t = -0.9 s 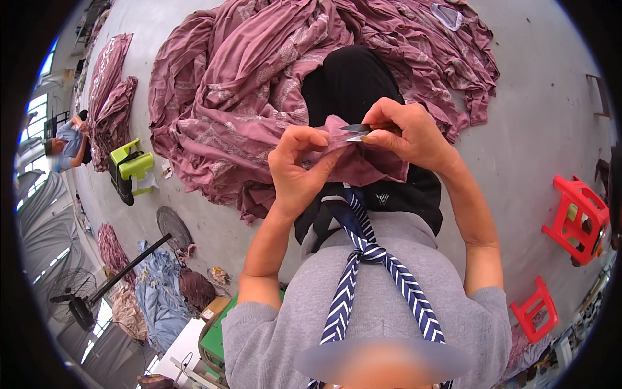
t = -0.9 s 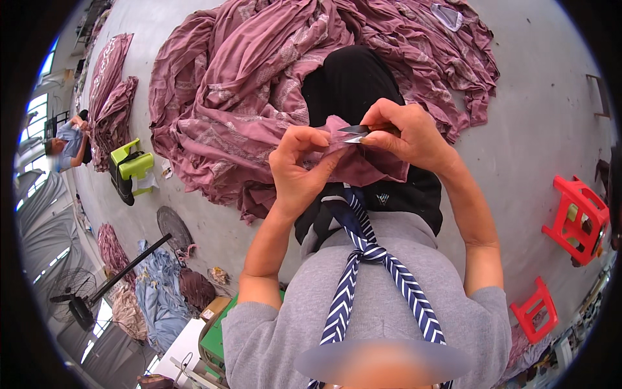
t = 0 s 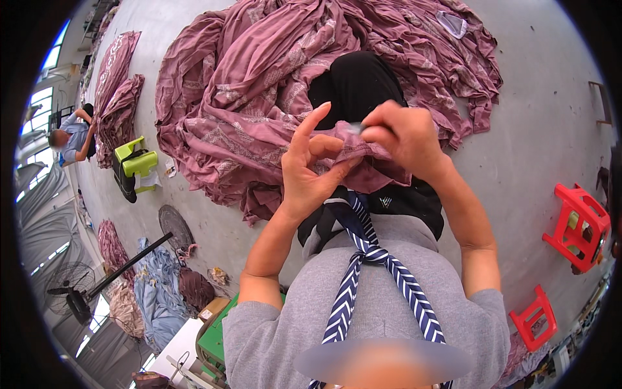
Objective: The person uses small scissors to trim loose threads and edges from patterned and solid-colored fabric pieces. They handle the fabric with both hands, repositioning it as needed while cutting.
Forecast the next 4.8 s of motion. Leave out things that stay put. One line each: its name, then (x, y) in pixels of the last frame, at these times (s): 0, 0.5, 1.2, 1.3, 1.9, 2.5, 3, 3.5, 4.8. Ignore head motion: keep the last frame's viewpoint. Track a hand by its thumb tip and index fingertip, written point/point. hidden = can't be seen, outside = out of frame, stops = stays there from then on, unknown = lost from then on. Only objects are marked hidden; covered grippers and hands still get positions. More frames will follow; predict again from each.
small thread snips: (362, 128) (387, 123) (391, 129) (386, 143) (384, 141) (381, 140) (377, 138) (375, 140) (382, 144)
left hand: (354, 160)/(321, 104) (332, 148)/(335, 127) (327, 132)/(342, 132) (328, 131)/(342, 133) (328, 131)/(336, 143) (328, 134)/(335, 144) (330, 135)/(340, 144) (332, 133)/(343, 143) (295, 136)/(306, 131)
right hand: (366, 131)/(372, 119) (369, 136)/(372, 131) (392, 137)/(400, 119) (386, 152)/(396, 135) (380, 150)/(394, 138) (380, 148)/(391, 138) (375, 149)/(387, 134) (372, 151)/(384, 133) (376, 151)/(387, 139)

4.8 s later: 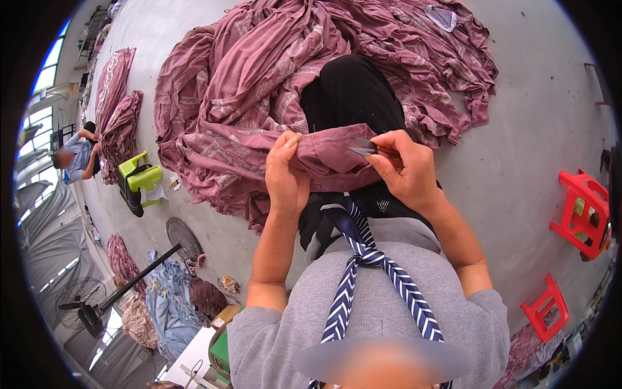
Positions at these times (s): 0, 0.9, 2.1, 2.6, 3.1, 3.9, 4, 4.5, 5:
small thread snips: (372, 148) (381, 121) (361, 132) (361, 128) (352, 147) (366, 113) (378, 108) (362, 116) (353, 121)
pink patterned fabric piece: (282, 156) (280, 157) (278, 156) (273, 159) (269, 162) (265, 160) (266, 159) (275, 158) (275, 157)
left hand: (287, 146)/(297, 142) (294, 143)/(300, 146) (285, 149)/(299, 141) (294, 150)/(305, 160) (298, 149)/(315, 146) (291, 145)/(307, 144) (286, 146)/(301, 143) (265, 152)/(274, 150) (336, 168)/(336, 148)
right hand: (367, 156)/(378, 143) (368, 134)/(375, 121) (360, 143)/(371, 129) (362, 131)/(372, 121) (351, 160)/(365, 143) (364, 126)/(366, 112) (362, 123)/(358, 103) (350, 134)/(358, 135) (343, 136)/(345, 139)

